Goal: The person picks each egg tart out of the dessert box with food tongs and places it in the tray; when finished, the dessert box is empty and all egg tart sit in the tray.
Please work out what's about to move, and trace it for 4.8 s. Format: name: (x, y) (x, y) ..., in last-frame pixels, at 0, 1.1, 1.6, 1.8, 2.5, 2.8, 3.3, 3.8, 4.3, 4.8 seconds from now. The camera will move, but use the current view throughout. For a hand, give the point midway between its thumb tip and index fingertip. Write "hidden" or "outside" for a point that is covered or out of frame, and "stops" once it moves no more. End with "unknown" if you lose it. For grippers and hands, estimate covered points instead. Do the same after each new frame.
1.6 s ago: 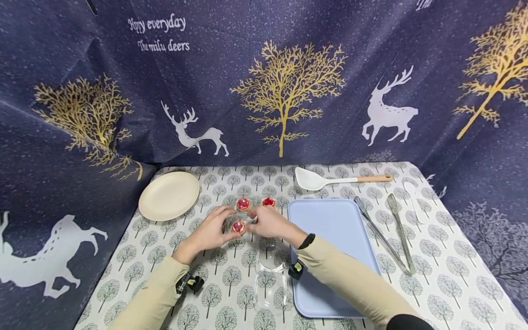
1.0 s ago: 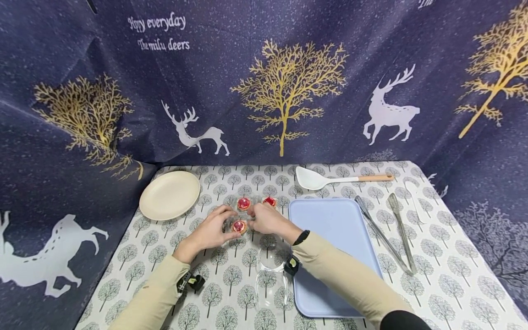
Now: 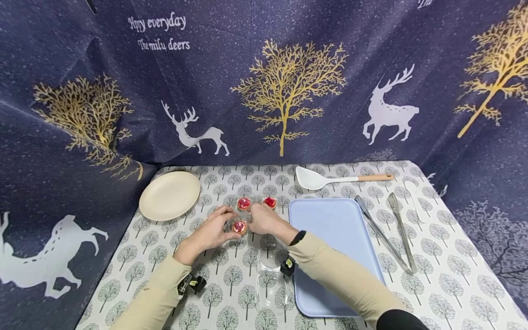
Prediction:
clear plastic dessert box lid: (239, 225) (239, 226) (240, 226) (241, 226) (240, 224) (240, 223) (238, 224) (235, 226) (233, 226) (229, 229)

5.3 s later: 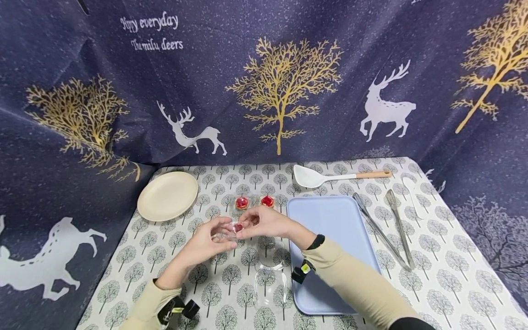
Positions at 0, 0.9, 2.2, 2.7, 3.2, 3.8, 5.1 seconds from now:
clear plastic dessert box lid: (227, 233) (232, 238) (233, 247) (234, 250) stops
left hand: (232, 232) (231, 240) (231, 248) (231, 250) stops
right hand: (238, 231) (236, 242) (240, 254) stops

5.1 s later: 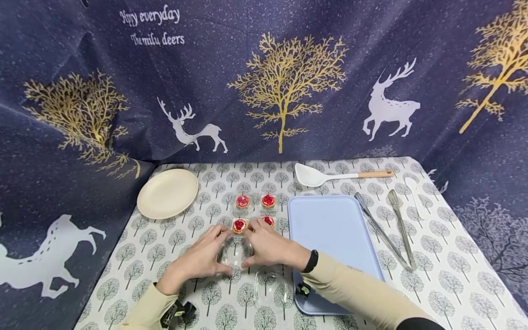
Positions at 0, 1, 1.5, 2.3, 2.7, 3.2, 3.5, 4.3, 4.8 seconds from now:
left hand: (232, 253) (233, 222) (234, 212) (238, 204) (240, 202) stops
right hand: (242, 255) (249, 209) (250, 199) (250, 193) (250, 192) (249, 195) (250, 195) (250, 195) (251, 200)

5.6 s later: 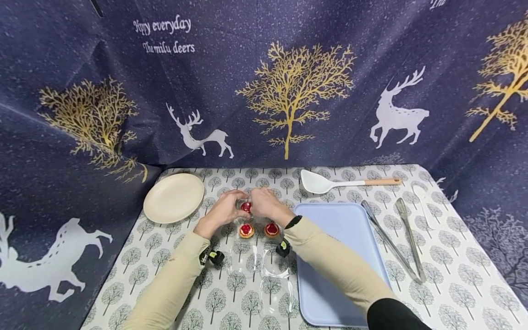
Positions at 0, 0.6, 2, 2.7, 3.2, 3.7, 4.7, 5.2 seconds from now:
clear plastic dessert box lid: (247, 205) (246, 204) (248, 202) (249, 200) (249, 202) (247, 206) (244, 218) (238, 224)
left hand: (248, 208) (248, 208) (247, 208) (248, 202) (248, 207) (247, 210) (248, 222) (243, 224)
right hand: (253, 208) (253, 202) (255, 197) (255, 194) (254, 198) (252, 203) (248, 222) (248, 229)

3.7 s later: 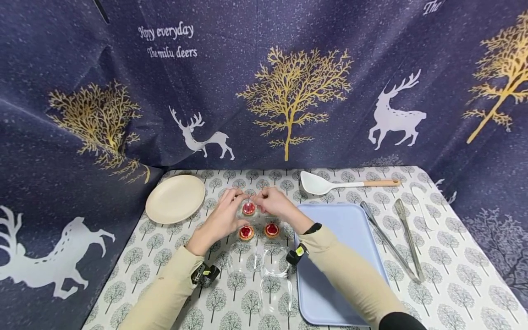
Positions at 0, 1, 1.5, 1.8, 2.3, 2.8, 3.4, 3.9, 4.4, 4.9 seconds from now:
clear plastic dessert box lid: (248, 206) (245, 217) (238, 223) (234, 228) (235, 238) (238, 248) (239, 261) (237, 276) (233, 285) (233, 288)
left hand: (248, 210) (248, 221) (244, 223) (242, 228) (242, 240) (241, 248) (238, 262) (233, 278) (230, 288) (232, 292)
right hand: (252, 204) (249, 221) (248, 228) (244, 234) (245, 242) (245, 248) (242, 261) (239, 280) (236, 291) (237, 293)

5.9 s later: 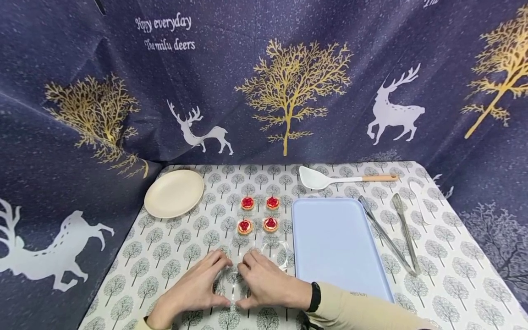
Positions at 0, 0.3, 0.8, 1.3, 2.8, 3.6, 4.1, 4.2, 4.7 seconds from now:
left hand: (231, 287) (230, 289) (230, 290) (230, 287) (258, 231) (265, 223) (267, 222) stops
right hand: (237, 289) (237, 290) (237, 289) (237, 280) (323, 208) (373, 204) (385, 208) (387, 211) (392, 224)

